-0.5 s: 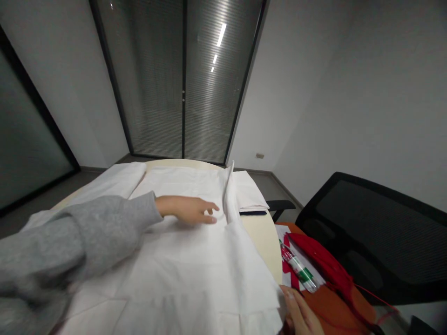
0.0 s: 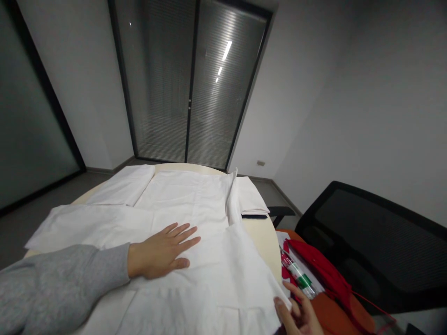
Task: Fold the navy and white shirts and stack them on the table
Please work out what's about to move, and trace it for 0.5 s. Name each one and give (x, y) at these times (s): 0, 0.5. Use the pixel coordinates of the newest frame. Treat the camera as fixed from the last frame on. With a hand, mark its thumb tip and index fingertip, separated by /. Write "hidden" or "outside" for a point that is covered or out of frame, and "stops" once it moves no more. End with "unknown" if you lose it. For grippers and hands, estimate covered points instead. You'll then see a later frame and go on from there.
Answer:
left hand: (187, 263)/(200, 240) (228, 251)/(235, 226)

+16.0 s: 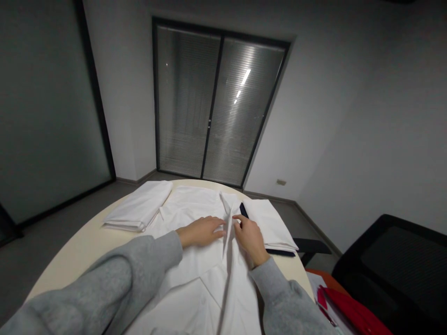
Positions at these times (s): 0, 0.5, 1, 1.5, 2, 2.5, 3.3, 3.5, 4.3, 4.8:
white long-sleeved shirt: (199, 265) (207, 265) (203, 271) (210, 269) (189, 271) (180, 277) (203, 260) (206, 251) (205, 260) (212, 255)
left hand: (226, 231)/(228, 223) (236, 223)/(238, 213) (222, 205)/(221, 199) (233, 207)/(237, 198) (210, 207)/(212, 206) (150, 238)/(165, 232) (222, 212)/(222, 213) (225, 212)/(225, 213) (227, 215)/(229, 205) (228, 216)/(231, 203)
right hand: (238, 223)/(233, 218) (235, 228)/(235, 228) (244, 224)/(245, 217) (244, 224)/(245, 208) (217, 235)/(221, 216) (217, 234)/(224, 217) (232, 203)/(232, 200) (223, 198)/(227, 194) (231, 262)/(230, 242) (261, 229)/(266, 235)

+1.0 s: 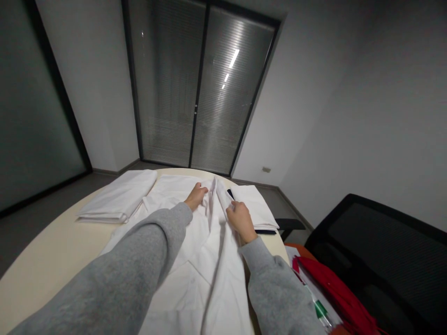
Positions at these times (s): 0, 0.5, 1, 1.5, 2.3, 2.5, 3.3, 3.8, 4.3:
white long-sleeved shirt: (192, 256) (199, 253) (178, 257) (170, 263) (192, 245) (194, 237) (194, 246) (201, 240) (205, 237)
left hand: (209, 193)/(208, 187) (221, 194)/(224, 185) (197, 195)/(200, 195) (133, 230)/(150, 223) (210, 199)/(210, 200) (212, 199)/(213, 201) (215, 202)/(216, 193) (215, 203)/(219, 191) (232, 206)/(233, 194)
right hand: (230, 209)/(232, 203) (231, 210)/(232, 194) (205, 221)/(209, 203) (204, 221)/(212, 204) (219, 191)/(219, 187) (210, 186)/(214, 182) (218, 245)/(217, 227) (247, 213)/(251, 218) (262, 217)/(262, 207)

